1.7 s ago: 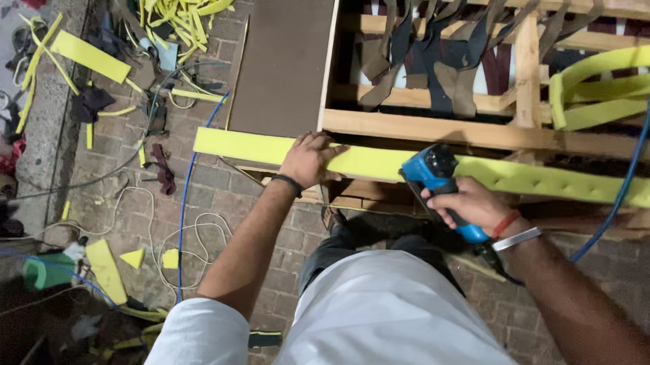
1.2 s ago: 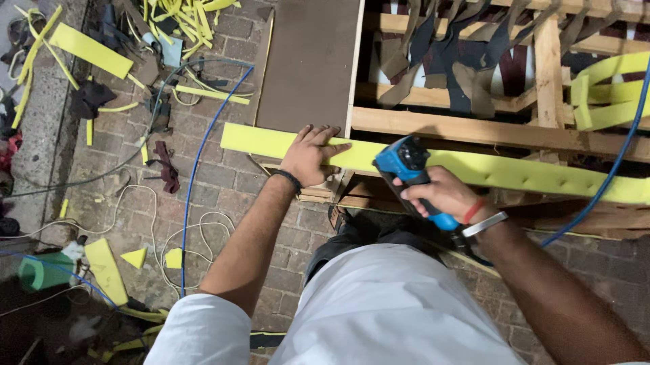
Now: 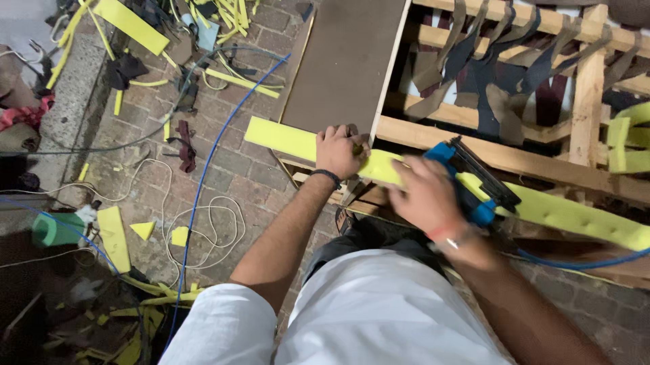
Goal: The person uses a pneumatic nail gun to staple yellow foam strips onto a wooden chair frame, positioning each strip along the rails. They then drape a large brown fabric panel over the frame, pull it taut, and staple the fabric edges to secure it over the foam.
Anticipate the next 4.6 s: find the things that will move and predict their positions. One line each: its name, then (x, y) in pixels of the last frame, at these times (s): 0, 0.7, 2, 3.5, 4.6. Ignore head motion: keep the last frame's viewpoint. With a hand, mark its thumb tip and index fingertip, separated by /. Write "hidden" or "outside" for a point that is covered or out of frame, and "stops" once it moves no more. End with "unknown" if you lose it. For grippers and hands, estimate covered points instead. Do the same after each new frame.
blue pneumatic staple gun: (467, 182) (467, 182) (413, 53) outside (306, 13)
long yellow foam strip: (518, 205) (527, 207) (435, 202) stops
short yellow foam piece: hidden (277, 195) (220, 110) outside outside
left hand: (364, 154)/(362, 143) (348, 166)/(347, 164) (248, 44)/(264, 63) outside (433, 61)/(442, 78)
right hand: (392, 187)/(395, 163) (377, 178)/(373, 151) (415, 106)/(427, 49) (389, 8)/(392, 11) (312, 33)/(308, 35)

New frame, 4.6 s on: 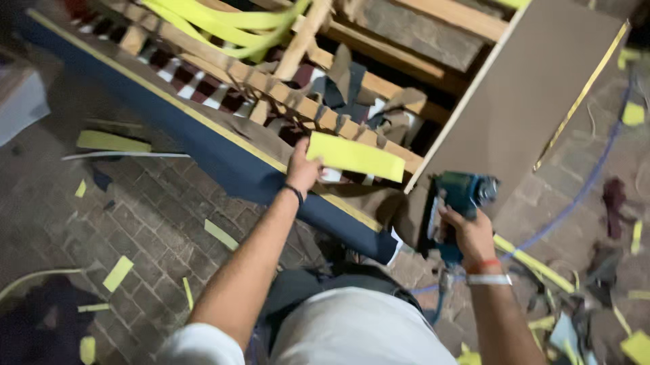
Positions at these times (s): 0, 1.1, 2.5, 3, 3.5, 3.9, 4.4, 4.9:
blue pneumatic staple gun: (457, 205) (419, 242) (389, 205) (354, 175) (356, 184) (355, 189) (346, 185) (334, 175)
short yellow foam piece: (355, 157) (390, 181) (375, 167) (382, 177) stops
long yellow foam strip: (209, 67) (209, 67) (209, 67) (209, 67) (208, 67) (181, 52) (225, 86) (231, 90)
left hand: (323, 156)/(319, 137) (374, 199)/(394, 186) (330, 166)/(344, 159) (292, 138)/(305, 125) (304, 62)/(305, 39) (311, 57)/(312, 29) (307, 159)/(328, 146) (315, 163)/(335, 147)
right hand: (443, 209)/(447, 210) (405, 239)/(399, 247) (376, 207)/(374, 212) (343, 183)/(344, 189) (348, 193)/(347, 198) (346, 197)/(348, 206) (337, 194)/(337, 199) (320, 185)/(321, 189)

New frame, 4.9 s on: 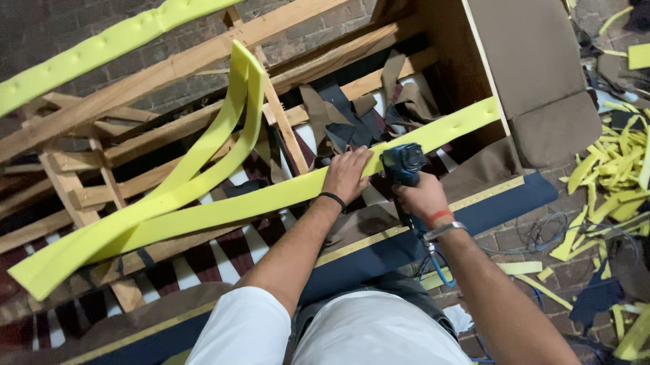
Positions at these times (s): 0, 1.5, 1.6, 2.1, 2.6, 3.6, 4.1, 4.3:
blue pneumatic staple gun: (404, 168) (303, 213) (301, 213) (292, 242) (280, 286) (113, 314) outside outside
long yellow foam strip: (244, 207) (250, 210) (245, 212) (250, 208) (182, 249) stops
left hand: (367, 179)/(371, 150) (252, 224)/(248, 193) (239, 225)/(231, 202) (167, 248)/(158, 241) (199, 276)/(203, 254) outside outside outside
right hand: (398, 188)/(401, 189) (296, 227)/(299, 228) (293, 226)/(296, 229) (287, 252)/(290, 254) (271, 289)/(272, 265) (141, 312)/(123, 291) outside outside

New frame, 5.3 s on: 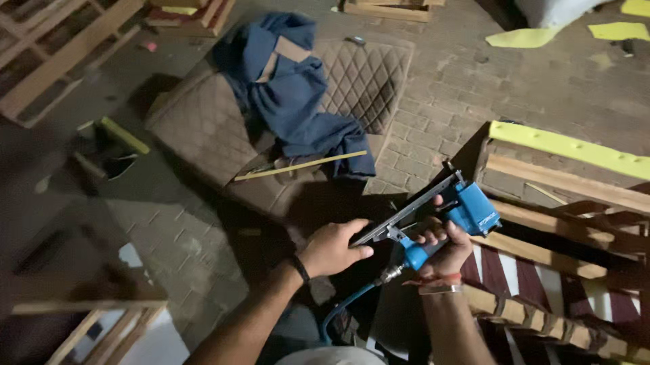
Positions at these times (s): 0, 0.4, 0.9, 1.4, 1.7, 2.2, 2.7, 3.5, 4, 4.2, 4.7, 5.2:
blue pneumatic staple gun: (452, 213) (467, 153) (454, 82) (453, 94) (450, 95) (429, 81) (410, 84) (445, 109) (509, 239) outside outside outside
strip of metal staples: (354, 41) (354, 41) (354, 41) (352, 50) (351, 55) (350, 53) (346, 51) (430, 56) hidden hidden hidden hidden
left hand: (371, 254)/(368, 226) (383, 149)/(386, 153) (357, 71)/(362, 67) (359, 61)/(360, 62) (347, 62)/(348, 58) (348, 62)/(350, 55) (346, 65)/(345, 56) (426, 86)/(424, 88) (480, 200)/(492, 200) (459, 275)/(473, 285) outside outside
right hand: (452, 226)/(438, 202) (463, 158)/(458, 143) (451, 84)/(447, 81) (449, 96)/(443, 97) (446, 96)/(440, 97) (425, 82)/(419, 84) (408, 84)/(401, 87) (444, 115)/(437, 112) (490, 253)/(490, 244) outside outside outside

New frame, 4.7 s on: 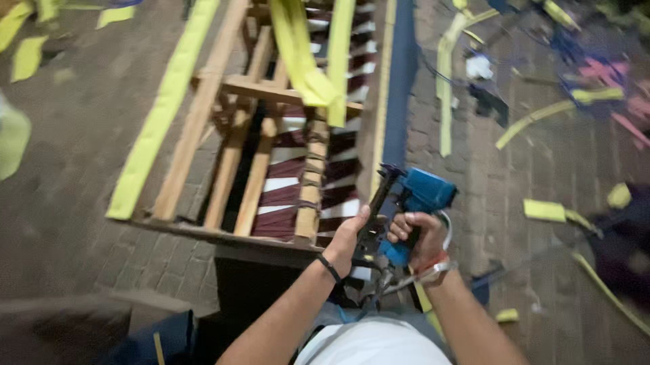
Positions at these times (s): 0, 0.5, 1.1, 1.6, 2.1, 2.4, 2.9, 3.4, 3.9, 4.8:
blue pneumatic staple gun: (411, 203) (484, 131) (439, 41) (402, 5) outside outside outside (337, 11) (328, 45) (317, 84)
long yellow foam strip: (340, 56) (340, 56) (330, 30) (328, 36) (328, 36) (325, 38) (324, 38) (320, 43) (321, 23) (315, 36)
left hand: (364, 205)/(380, 217) (424, 152)/(438, 166) (338, 99)/(328, 114) (236, 115)/(220, 140) (321, 62)/(297, 61) (324, 75)/(308, 60) (327, 78)/(308, 63) (322, 94)/(306, 79) (316, 117)/(305, 104) (301, 145)/(301, 150)
right hand: (411, 213)/(415, 225) (471, 154)/(473, 166) (438, 76)/(436, 71) (404, 39)/(403, 31) (367, 0)/outside outside (350, 6)/(349, 9) (346, 35)/(346, 35) (336, 68)/(338, 68) (327, 104)/(331, 104)

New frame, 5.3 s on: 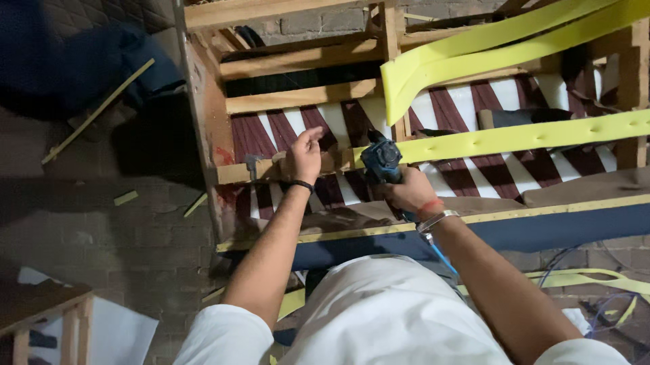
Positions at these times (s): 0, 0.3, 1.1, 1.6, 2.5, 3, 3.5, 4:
blue pneumatic staple gun: (382, 164) (443, 156) (480, 154) (480, 154) (480, 154) (480, 154) (480, 154) (473, 149)
long yellow foam strip: (513, 55) (513, 55) (513, 55) (423, 93) (257, 165) (247, 181) (304, 173) (314, 170)
long yellow foam strip: (498, 33) (498, 33) (454, 33) (347, 51) (336, 32) stops
left hand: (318, 129)/(323, 118) (364, 113)/(346, 96) (260, 77)/(264, 78) (155, 89)/(165, 86) (180, 178)/(184, 167) (318, 176)/(322, 161) (311, 169)/(314, 159) (321, 165)/(324, 153)
right hand: (383, 188)/(390, 180) (429, 182)/(441, 164) (394, 127)/(388, 124) (480, 82)/(473, 78) (394, 138)/(391, 145) (275, 186)/(276, 180) (390, 141)/(395, 132) (466, 173)/(486, 153)

